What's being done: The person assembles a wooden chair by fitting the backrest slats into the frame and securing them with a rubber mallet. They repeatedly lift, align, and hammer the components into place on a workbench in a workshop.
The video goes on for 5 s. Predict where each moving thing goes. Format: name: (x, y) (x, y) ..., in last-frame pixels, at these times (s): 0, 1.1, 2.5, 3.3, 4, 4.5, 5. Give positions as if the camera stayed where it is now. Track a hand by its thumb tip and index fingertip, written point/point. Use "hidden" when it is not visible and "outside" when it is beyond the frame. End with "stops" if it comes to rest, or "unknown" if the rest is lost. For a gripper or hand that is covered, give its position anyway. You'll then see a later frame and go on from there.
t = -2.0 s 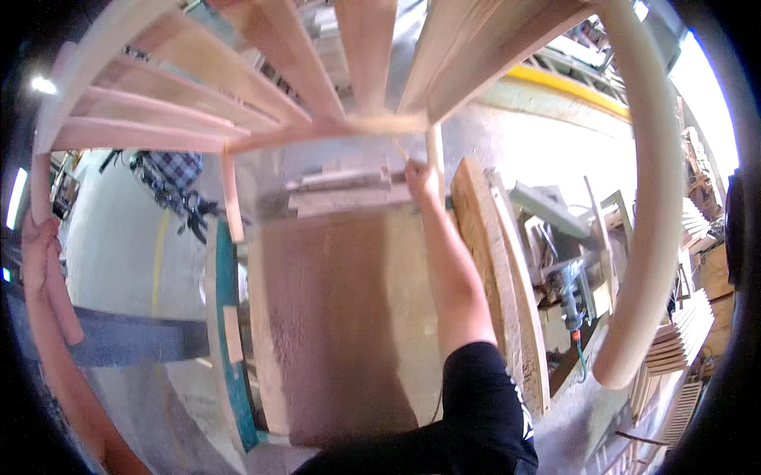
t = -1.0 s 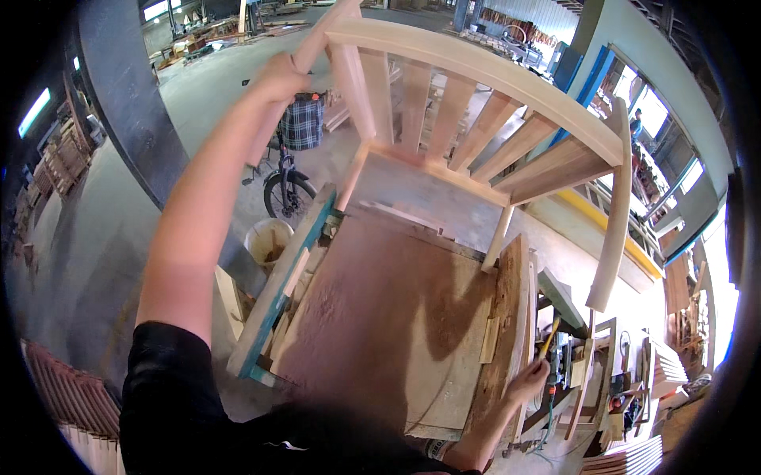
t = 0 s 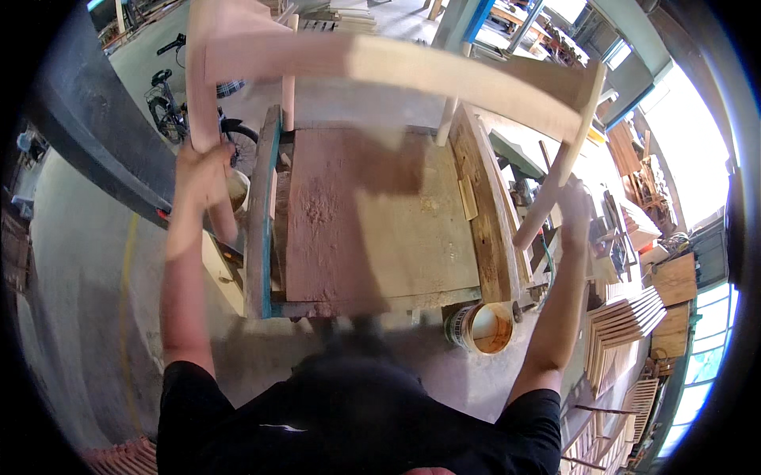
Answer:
slatted wooden chair seat frame with legs: (386, 69) (419, 172) (524, 276) (653, 353) (625, 410) (589, 418) (567, 415)
left hand: (227, 148)/(222, 146) (318, 124)/(290, 93) (408, 230)/(380, 206) (599, 333)/(588, 317) (642, 381)/(639, 378) (601, 400)/(597, 396) (584, 399)/(579, 396)
right hand: (575, 186)/(565, 178) (529, 264)/(519, 250) (511, 325)/(519, 315) (641, 396)/(646, 387) (598, 437)/(593, 439) (575, 438)/(570, 437) (549, 425)/(543, 427)

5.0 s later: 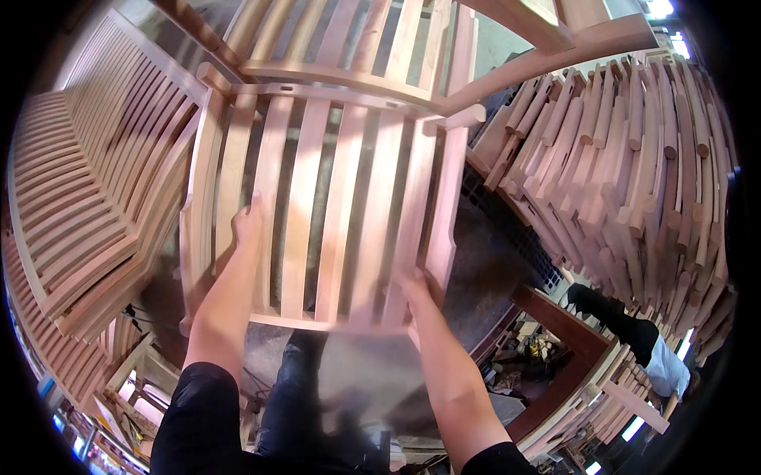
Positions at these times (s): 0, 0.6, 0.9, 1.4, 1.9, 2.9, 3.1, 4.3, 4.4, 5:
slatted wooden chair seat frame with legs: (333, 208) (319, 239) stops
slatted wooden chair backrest: (629, 413) (629, 413) (629, 413) (629, 413) (629, 413) (629, 413) (629, 413) (638, 439) (633, 440) (620, 440)
left hand: (258, 194)/(262, 211) (377, 391)/(376, 363) (431, 473)/(434, 457) outside outside (533, 464)/(537, 455) (542, 461)/(544, 450) (553, 462)/(549, 453) (554, 461)/(551, 453) (549, 466)/(543, 470)
right hand: (395, 271)/(402, 266) (346, 407)/(346, 395) (382, 449)/(389, 438) outside outside (520, 458)/(522, 454) (536, 455)/(538, 450) (628, 446)/(635, 448) (627, 448)/(634, 450) (636, 438)/(643, 442)

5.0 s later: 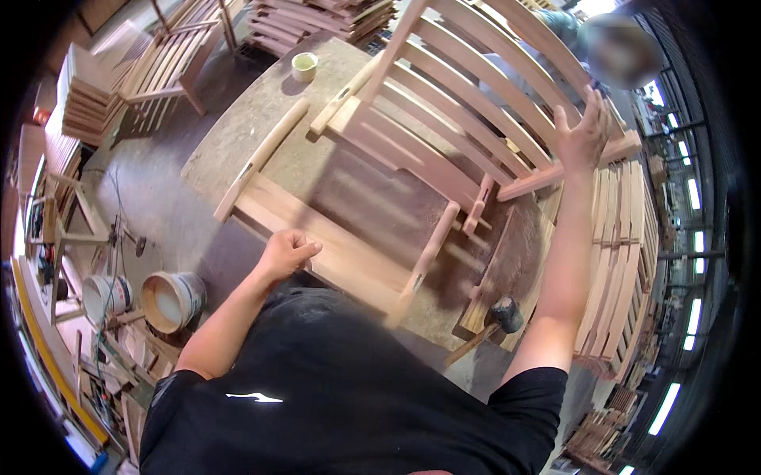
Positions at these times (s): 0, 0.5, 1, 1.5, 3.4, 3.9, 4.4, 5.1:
slatted wooden chair backrest: (482, 101) (464, 93) (497, 87) (483, 86) (372, 182) (345, 196) (358, 191) (421, 210)
left hand: (317, 243)/(305, 255) (259, 261)/(265, 277) (258, 244)/(261, 258) (281, 237)/(284, 242) unknown
right hand: (562, 106)/(589, 85) (526, 42)/(543, 24) (519, 44)/(544, 26) (516, 63)/(531, 53) (427, 269)/(425, 251) (357, 231)/(356, 226) (364, 221)/(358, 217) (353, 207)/(374, 192)

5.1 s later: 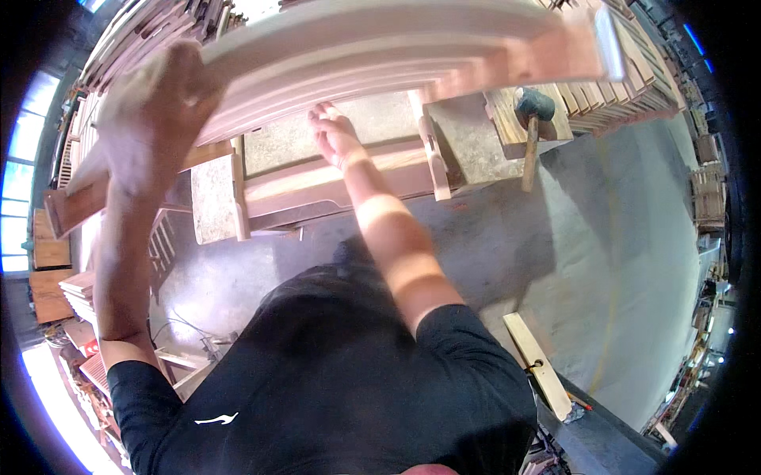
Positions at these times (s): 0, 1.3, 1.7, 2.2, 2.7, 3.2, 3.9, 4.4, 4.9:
slatted wooden chair backrest: (345, 65) (355, 214) (304, 90) (317, 97) (293, 109) (278, 118) (311, 108) (317, 101) (337, 68)
left hand: (218, 78)/(197, 59) (303, 171)/(280, 156) (145, 51)/(134, 14) (202, 93)/(191, 56) (218, 82)/(205, 44) (222, 88)/(209, 51) (275, 80)/(253, 36) (251, 81)/(218, 44) (296, 71)/(269, 41)
right hand: (313, 122)/(324, 103) (398, 314)/(390, 311) (353, 135)/(347, 142) (354, 142)/(350, 148) (360, 143)/(356, 148) (362, 139)/(361, 144) (356, 144)/(355, 151) (436, 164)/(437, 167) (521, 127)/(523, 132)

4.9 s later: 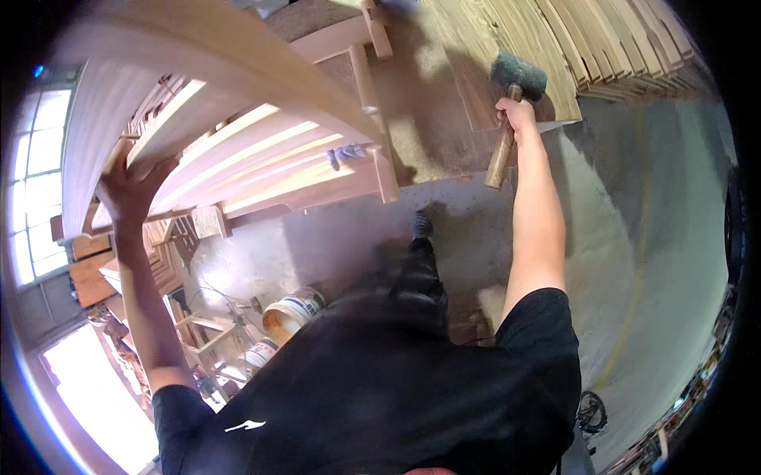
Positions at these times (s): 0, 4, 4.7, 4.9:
slatted wooden chair backrest: (208, 131) (128, 254) (115, 233) (119, 226)
rubber mallet with wooden handle: (514, 97) (356, 253) (229, 286) (210, 275)
left hand: (168, 161)/(142, 147) (81, 235)/(81, 211) (93, 234)/(95, 209) (95, 244)/(104, 219)
right hand: (498, 104)/(502, 110) (334, 222)/(348, 235) (234, 292)/(242, 288) (219, 274)/(219, 278)

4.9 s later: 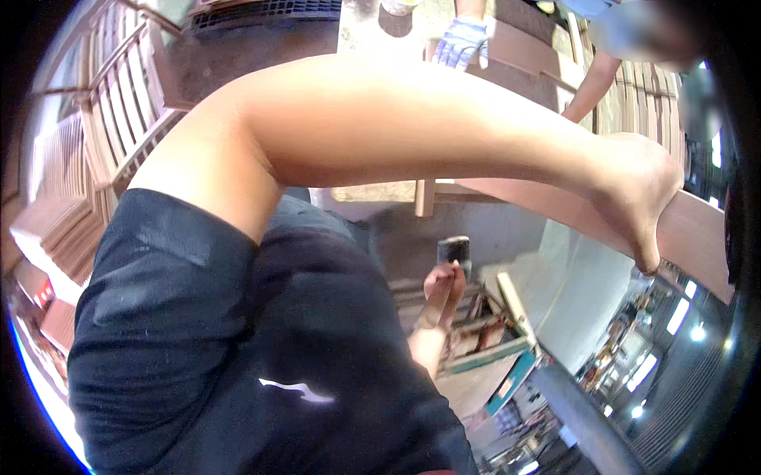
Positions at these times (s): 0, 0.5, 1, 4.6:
slatted wooden chair backrest: (583, 214) (569, 217) (567, 213) hidden
rubber mallet with wooden handle: (449, 267) (417, 231) (409, 215) (393, 203)
right hand: (459, 265)/(454, 269) (430, 212)/(424, 220) (426, 195)/(423, 206) (392, 182)/(384, 184)

